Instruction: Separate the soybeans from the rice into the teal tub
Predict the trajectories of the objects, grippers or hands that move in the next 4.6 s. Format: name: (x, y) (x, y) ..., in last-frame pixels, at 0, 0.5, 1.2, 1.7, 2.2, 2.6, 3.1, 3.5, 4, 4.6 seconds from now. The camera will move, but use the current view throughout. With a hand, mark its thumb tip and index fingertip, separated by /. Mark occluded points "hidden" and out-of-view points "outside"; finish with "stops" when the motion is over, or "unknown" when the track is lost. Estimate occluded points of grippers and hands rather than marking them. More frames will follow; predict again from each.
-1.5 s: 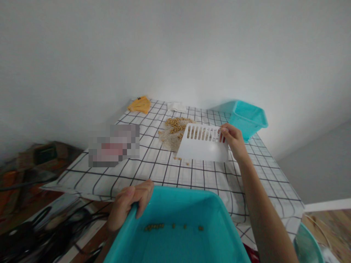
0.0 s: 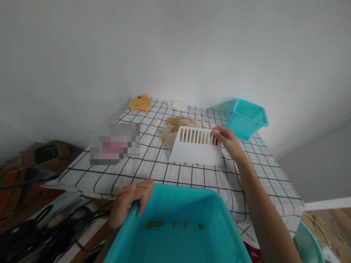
white slotted plastic scraper: (197, 146) (188, 167) (192, 147) (191, 165) (199, 130) (219, 118) (214, 128) (228, 130) (220, 129) (214, 127)
right hand: (212, 131)/(213, 138) (202, 154)/(205, 157) (211, 137)/(213, 143) (206, 151)/(209, 154) (219, 128)/(220, 134) (231, 123)/(232, 125) (235, 122)/(235, 128) (240, 125)/(238, 127) (226, 129)/(229, 129) (216, 131)/(216, 126)

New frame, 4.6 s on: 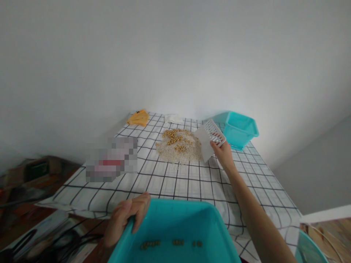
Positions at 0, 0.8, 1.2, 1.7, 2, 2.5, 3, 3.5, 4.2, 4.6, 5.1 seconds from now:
white slotted plastic scraper: (209, 139) (199, 137) (203, 134) (211, 139) (207, 138) (202, 136) (213, 138) (207, 140) (195, 140) (196, 142) (196, 144)
right hand: (211, 142)/(211, 138) (202, 141)/(201, 136) (206, 139)/(205, 136) (214, 141)/(212, 138) (209, 140)/(208, 136) (205, 140)/(203, 138) (216, 140)/(214, 138) (209, 142)/(208, 137) (199, 142)/(198, 137) (202, 142)/(201, 137) (202, 146)/(201, 142)

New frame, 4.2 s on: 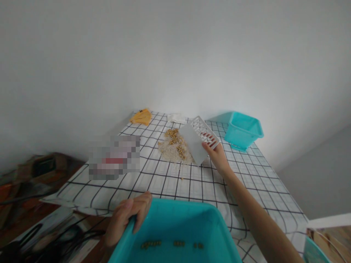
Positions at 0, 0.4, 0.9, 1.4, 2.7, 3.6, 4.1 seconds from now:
white slotted plastic scraper: (198, 140) (199, 142) (199, 144) (206, 136) (206, 150) (201, 154) (191, 162)
right hand: (202, 142)/(200, 137) (205, 142)/(204, 137) (205, 146)/(204, 142) (214, 139)/(214, 135) (216, 142)/(217, 142) (211, 144)/(212, 144) (203, 161)/(202, 161)

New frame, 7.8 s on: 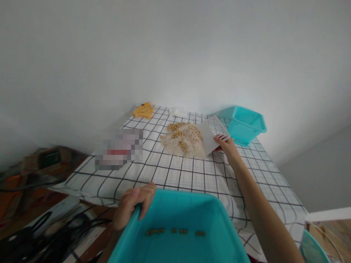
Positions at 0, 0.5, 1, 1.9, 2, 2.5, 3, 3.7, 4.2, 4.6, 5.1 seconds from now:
white slotted plastic scraper: (212, 134) (209, 131) (205, 127) (224, 129) (225, 130) (214, 134) (205, 132) (208, 135) (217, 130) (239, 136) (260, 171)
teal plastic tub: (177, 232) (177, 232) (177, 232) (177, 232) (177, 233) (178, 232) (178, 232) (178, 231) (179, 233) (197, 241) outside
left hand: (138, 185)/(137, 221) (138, 186)/(138, 222) (138, 186)/(138, 222) (138, 187)/(137, 222) (139, 186)/(137, 222) (139, 185)/(137, 221) (139, 186)/(138, 222) (138, 185)/(138, 221) (140, 183)/(138, 220) (155, 190)/(154, 226) (196, 210)/(196, 245)
right hand: (214, 138)/(214, 137) (212, 136)/(212, 140) (211, 136)/(210, 142) (226, 133)/(224, 140) (227, 133)/(225, 139) (218, 136)/(218, 141) (210, 136)/(210, 139) (212, 137)/(212, 138) (222, 133)/(221, 135) (247, 144)/(245, 148) (272, 176)/(266, 172)

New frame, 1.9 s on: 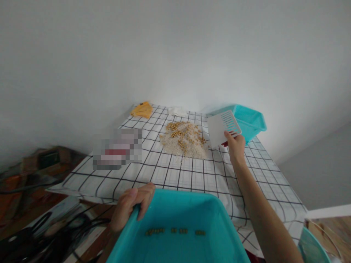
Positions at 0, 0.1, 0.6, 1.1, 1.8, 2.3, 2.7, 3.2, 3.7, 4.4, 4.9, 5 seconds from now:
white slotted plastic scraper: (223, 128) (224, 129) (214, 133) (204, 131) (207, 134) (216, 128) (238, 135) (260, 170) (258, 172) (245, 165) (252, 182) (258, 166)
teal plastic tub: (177, 232) (177, 232) (177, 232) (177, 231) (177, 231) (179, 233) (196, 240) outside (241, 260) (234, 256) (233, 258) (229, 260)
left hand: (137, 187)/(136, 223) (137, 186)/(136, 223) (138, 185)/(136, 221) (137, 186)/(137, 222) (137, 185)/(136, 221) (139, 184)/(137, 221) (154, 190)/(153, 227) (195, 209)/(195, 245) (193, 208)/(198, 241) (187, 198)/(191, 234) (185, 199)/(190, 235) (178, 198)/(183, 236)
right hand: (225, 132)/(223, 139) (227, 132)/(225, 138) (217, 135)/(217, 140) (210, 135)/(209, 138) (212, 135)/(212, 137) (222, 131)/(220, 134) (247, 143)/(244, 147) (272, 175)/(266, 171) (273, 176)/(264, 172) (263, 168)/(255, 167) (276, 188)/(263, 178) (279, 177)/(267, 169)

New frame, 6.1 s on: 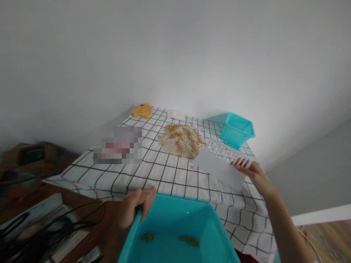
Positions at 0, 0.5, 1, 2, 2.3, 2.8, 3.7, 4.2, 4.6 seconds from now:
white slotted plastic scraper: (222, 164) (219, 163) (201, 133) (192, 140) (196, 138) (199, 139) (211, 137) stops
teal plastic tub: (175, 234) (175, 236) (174, 222) (173, 210) (173, 211) (173, 213) stops
left hand: (141, 188)/(141, 223) (137, 184)/(138, 222) (140, 173)/(138, 208) (138, 178)/(134, 214) stops
right hand: (234, 164)/(229, 165) (233, 165)/(229, 163) (212, 137)/(210, 136) (201, 142)/(199, 144) (204, 140)/(202, 140) (206, 139)/(206, 139) (217, 138)/(218, 138) stops

